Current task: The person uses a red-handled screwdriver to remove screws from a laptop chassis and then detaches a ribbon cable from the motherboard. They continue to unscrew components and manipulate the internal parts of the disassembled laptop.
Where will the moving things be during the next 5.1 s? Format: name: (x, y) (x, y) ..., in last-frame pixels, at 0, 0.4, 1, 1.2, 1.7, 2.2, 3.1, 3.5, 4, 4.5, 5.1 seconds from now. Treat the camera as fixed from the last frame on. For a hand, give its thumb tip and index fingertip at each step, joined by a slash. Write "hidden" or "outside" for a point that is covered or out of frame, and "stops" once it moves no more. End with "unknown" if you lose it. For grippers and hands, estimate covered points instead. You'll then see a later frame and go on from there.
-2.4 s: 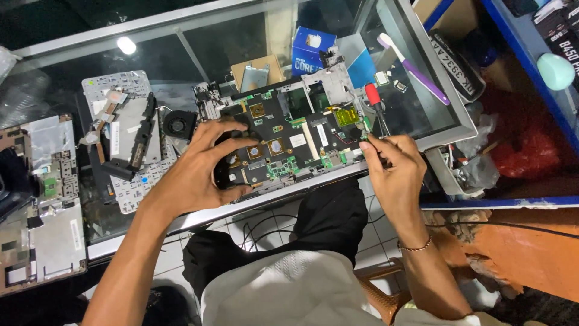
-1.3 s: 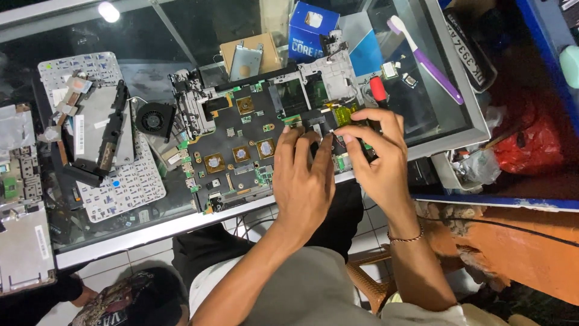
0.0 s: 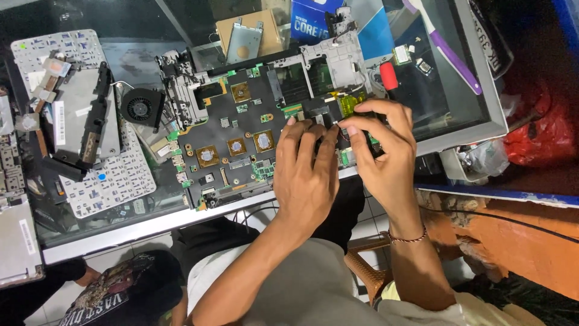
small black component with red wire: hidden hidden hidden hidden hidden hidden hidden hidden (361, 132) (363, 134) (388, 143)
left hand: (328, 141)/(335, 129) (329, 142)/(335, 129) (330, 141)/(336, 127) (331, 141)/(336, 127) (330, 142)/(336, 127) (331, 141)/(336, 127) (327, 140)/(333, 124) (322, 145)/(332, 134) (326, 152)/(333, 139) (351, 157)/(346, 146) (352, 166)/(347, 153)
right hand: (355, 124)/(342, 125) (355, 123)/(342, 124) (354, 123)/(341, 124) (354, 124)/(341, 123) (353, 123)/(341, 123) (354, 123)/(340, 124) (354, 123)/(341, 119) (344, 133)/(347, 132) (363, 132)/(362, 134) (375, 129)/(374, 130) (407, 129)/(437, 115)

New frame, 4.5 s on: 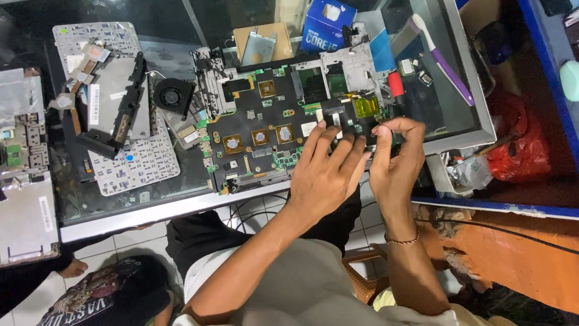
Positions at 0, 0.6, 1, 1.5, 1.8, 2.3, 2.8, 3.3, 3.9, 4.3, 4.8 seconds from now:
small black component with red wire: (375, 132) (398, 141) (377, 154) (367, 159) (366, 161) (360, 146) (359, 137) stops
left hand: (366, 150)/(363, 141) (368, 158)/(364, 146) (366, 161)/(373, 149) (359, 165)/(360, 155) (366, 168)/(367, 159) (355, 154)/(359, 147) (350, 141)/(359, 134) stops
right hand: (388, 128)/(386, 128) (417, 127)/(443, 116) (398, 147)/(422, 141) (373, 161)/(409, 145) (377, 159)/(407, 147) (365, 152)/(394, 130) (362, 144)/(363, 133) (359, 146)/(360, 137) (358, 143)/(362, 134) (359, 146)/(362, 137) (362, 148)/(359, 134)

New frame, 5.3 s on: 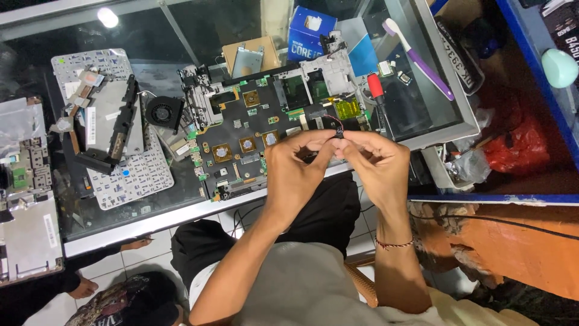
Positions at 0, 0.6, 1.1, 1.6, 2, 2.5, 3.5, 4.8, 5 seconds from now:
red-handled screwdriver: (377, 95) (378, 95) (426, 89) (453, 119) (404, 203) (408, 214) (390, 189) (402, 114) (402, 114)
small black component with red wire: (339, 134) (340, 138) (336, 137) (335, 145) hidden hidden hidden (327, 138) (326, 139)
left hand: (329, 145)/(334, 134) (333, 145)/(337, 138) (332, 144)/(336, 132) (328, 146)/(339, 139) (328, 173)/(350, 170) (328, 179)/(346, 181) (349, 159)/(354, 158) (324, 142)/(327, 137) (323, 144)/(324, 139)
right hand: (343, 145)/(342, 134) (378, 111)/(393, 101) (415, 104)/(415, 99) (437, 123)/(431, 123) (351, 170)/(355, 165) (351, 178)/(351, 187) (350, 150)/(350, 150) (441, 84)/(446, 77) (417, 75)/(426, 65)

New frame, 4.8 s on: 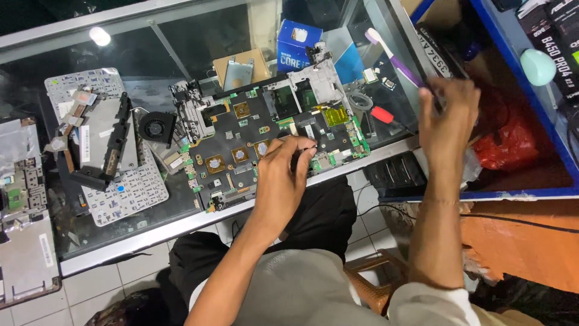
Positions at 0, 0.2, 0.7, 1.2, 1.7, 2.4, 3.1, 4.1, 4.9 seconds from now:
purple and white toothbrush: (403, 67) (400, 69) (384, 122) (370, 120) (377, 133) (380, 137) (423, 99) (403, 91) (403, 91)
small black component with red wire: (316, 147) (315, 148) hidden hidden hidden hidden hidden (304, 193) (299, 173)
left hand: (313, 151)/(315, 145) (312, 152)/(313, 148) (309, 152)/(311, 147) (309, 154)/(310, 148) (308, 154)/(311, 150) (307, 152)/(311, 148) (313, 159)/(317, 155) (306, 179)/(305, 177) (292, 170)/(289, 161)
right hand: (421, 91)/(426, 83) (399, 82)/(407, 72) (381, 126)/(391, 124) (364, 123)/(375, 118) (372, 138)/(384, 139) (375, 140)/(386, 142) (432, 103)/(433, 105) (412, 93)/(421, 87) (305, 176)/(308, 169)

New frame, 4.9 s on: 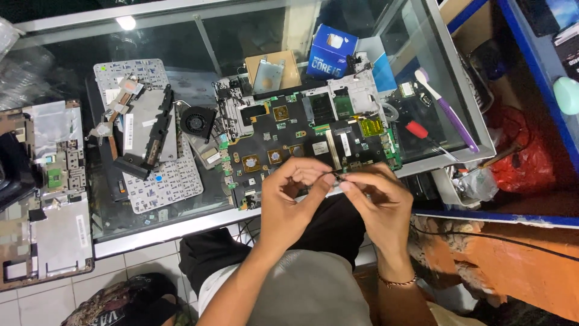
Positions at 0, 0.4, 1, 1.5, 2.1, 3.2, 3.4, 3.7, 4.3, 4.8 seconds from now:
small black component with red wire: (337, 179) (355, 183) (383, 146) (378, 146) (379, 147) (377, 145) (375, 146) (375, 144) (378, 162) (378, 156)
left hand: (334, 177)/(332, 168) (345, 184)/(349, 174) (354, 168)/(355, 156) stops
right hand: (340, 183)/(345, 176) (364, 181)/(367, 173) (392, 148)/(391, 136) (383, 147)/(385, 140) (375, 158)/(374, 150) (384, 150)/(381, 145) (381, 152)/(378, 144) (367, 155)/(367, 152) (363, 150)/(365, 150) (359, 150)/(364, 149)

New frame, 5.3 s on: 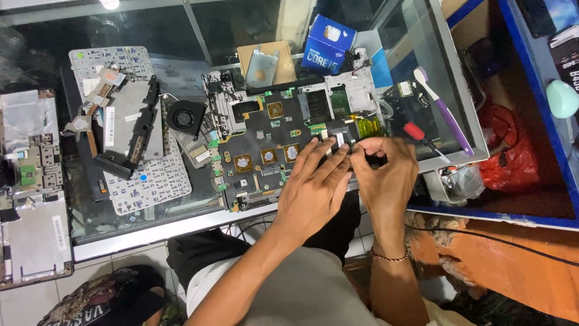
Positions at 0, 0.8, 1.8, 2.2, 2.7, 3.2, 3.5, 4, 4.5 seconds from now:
small black component with red wire: (374, 158) (368, 149) hidden hidden hidden hidden hidden (375, 147) (375, 147)
left hand: (349, 171)/(348, 161) (349, 171)/(348, 160) (349, 172)/(348, 161) (348, 172)/(347, 162) (348, 173)/(347, 162) (347, 172)/(348, 162) (349, 172)/(347, 162) (352, 169)/(351, 155) (350, 142)/(352, 140)
right hand: (356, 152)/(361, 150) (370, 145)/(366, 141) (354, 141)/(356, 146) (356, 139)/(358, 144) (356, 141)/(356, 143) (353, 138)/(352, 141) (364, 137)/(361, 140) (396, 124)/(384, 124) (380, 135)/(380, 124)

